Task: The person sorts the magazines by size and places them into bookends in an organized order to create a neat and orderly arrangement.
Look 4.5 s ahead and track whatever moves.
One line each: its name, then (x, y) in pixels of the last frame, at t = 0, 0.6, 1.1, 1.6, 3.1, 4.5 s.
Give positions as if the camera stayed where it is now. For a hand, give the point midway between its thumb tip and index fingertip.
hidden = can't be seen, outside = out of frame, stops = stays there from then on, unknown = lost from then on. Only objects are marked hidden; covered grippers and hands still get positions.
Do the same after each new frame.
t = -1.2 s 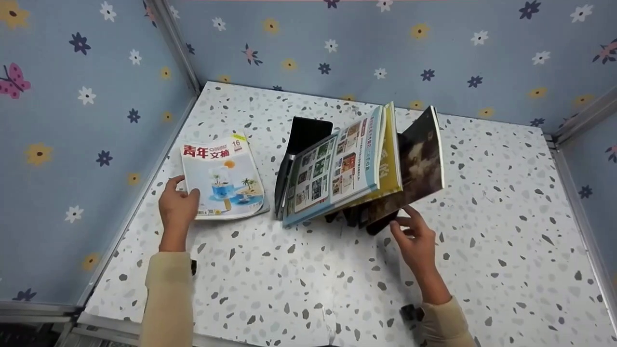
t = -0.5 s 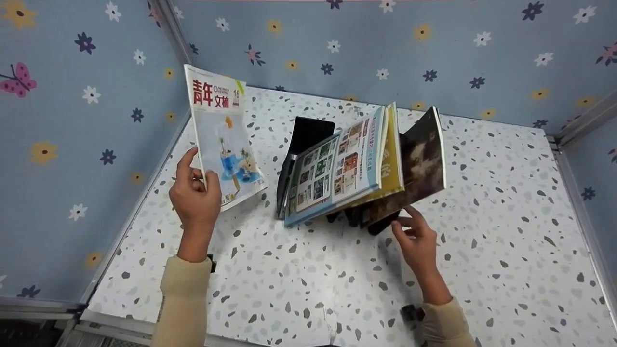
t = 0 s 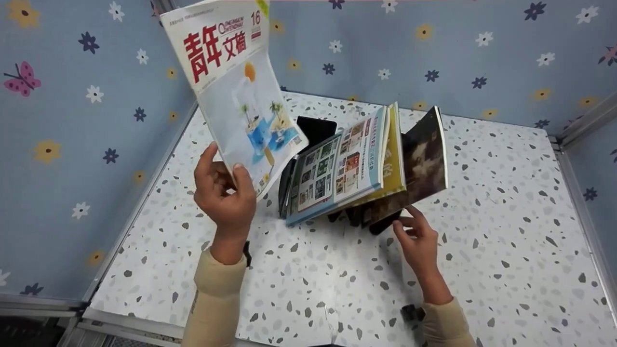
white magazine with red Chinese title and dark back cover: (241, 98) (331, 94) (402, 98) (449, 89) (467, 142) (420, 149)
left hand: (220, 153) (311, 144) (377, 151) (409, 168) (420, 206) (387, 207)

